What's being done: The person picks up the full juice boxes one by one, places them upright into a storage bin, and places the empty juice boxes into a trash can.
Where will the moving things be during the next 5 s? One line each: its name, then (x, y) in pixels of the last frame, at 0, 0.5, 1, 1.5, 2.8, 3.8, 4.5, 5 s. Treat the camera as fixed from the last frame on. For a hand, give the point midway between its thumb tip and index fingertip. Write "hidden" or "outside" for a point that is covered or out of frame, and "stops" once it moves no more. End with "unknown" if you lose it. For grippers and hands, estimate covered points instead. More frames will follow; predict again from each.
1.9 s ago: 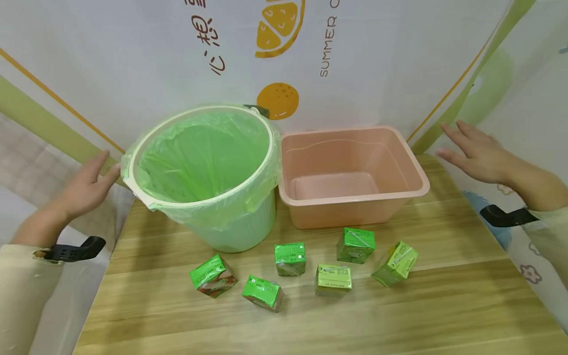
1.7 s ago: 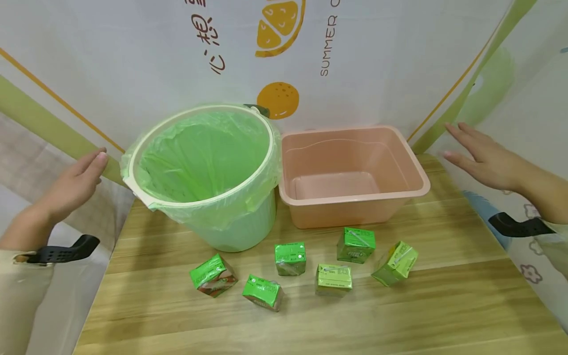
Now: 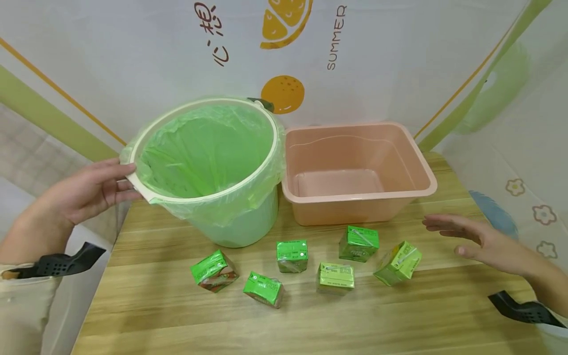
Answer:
yellow-green and white juice box: (399, 263) (399, 263) (399, 263) (402, 268) (417, 248) (385, 186) (329, 145) (287, 116)
right hand: (436, 233) (411, 248) (397, 256) (396, 260) (410, 238) (371, 175) (315, 134) (273, 101)

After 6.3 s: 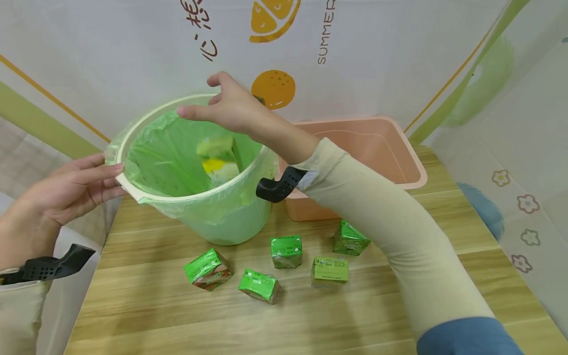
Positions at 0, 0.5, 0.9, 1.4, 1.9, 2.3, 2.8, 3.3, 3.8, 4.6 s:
yellow-green and white juice box: (219, 162) (207, 186) stops
right hand: (187, 94) (185, 106) (206, 142) (263, 186) (313, 216) (346, 228) (370, 228) (363, 227) (348, 228) (342, 234)

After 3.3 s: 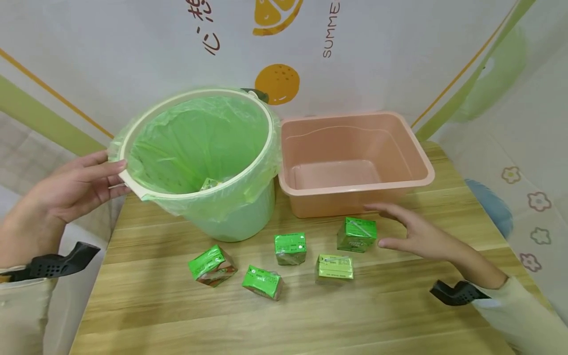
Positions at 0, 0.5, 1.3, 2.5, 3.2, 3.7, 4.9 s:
green grape juice box: (357, 235) (357, 235) (357, 235) (358, 209) (325, 185) (278, 147) (217, 162)
right hand: (369, 225) (353, 226) (347, 231) (345, 206) (301, 176) (248, 132) (181, 114)

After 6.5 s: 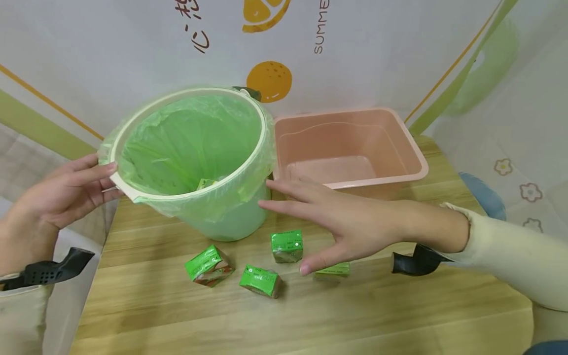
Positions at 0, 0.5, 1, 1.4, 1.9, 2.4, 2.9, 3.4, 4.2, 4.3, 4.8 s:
yellow-green and white juice box: (332, 271) (332, 271) (332, 271) (332, 271) (327, 264) (327, 264) (326, 265) (327, 264) (326, 228) (321, 220) (285, 173)
right hand: (277, 237) (314, 244) (324, 255) (322, 260) (317, 265) (317, 266) (315, 267) (314, 265) (311, 226) (308, 218) (268, 158)

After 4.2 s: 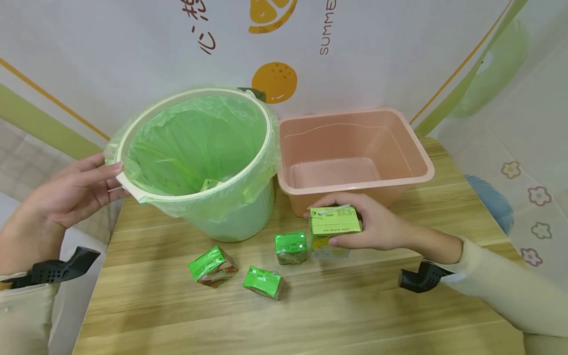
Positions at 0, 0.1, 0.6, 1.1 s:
yellow-green and white juice box: (334, 231) (329, 223) (293, 175) (229, 115)
right hand: (316, 227) (313, 219) (274, 159) (211, 99)

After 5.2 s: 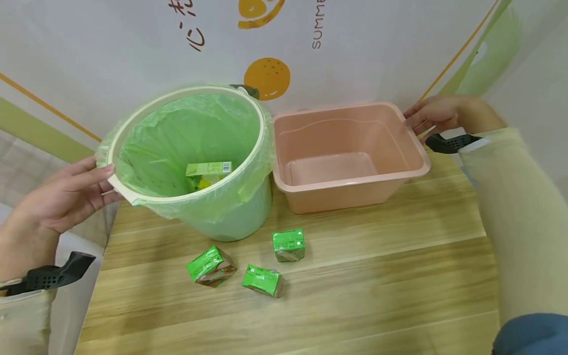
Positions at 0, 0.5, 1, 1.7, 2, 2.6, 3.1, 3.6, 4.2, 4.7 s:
green and red juice box: (211, 266) (211, 266) (211, 266) (211, 266) (211, 266) (211, 266) (211, 266) (210, 265) (197, 266) (188, 262)
left hand: (115, 166) (114, 165) (115, 168) (141, 226) (166, 242) (201, 258) (212, 261) (212, 261) (197, 259) (187, 254)

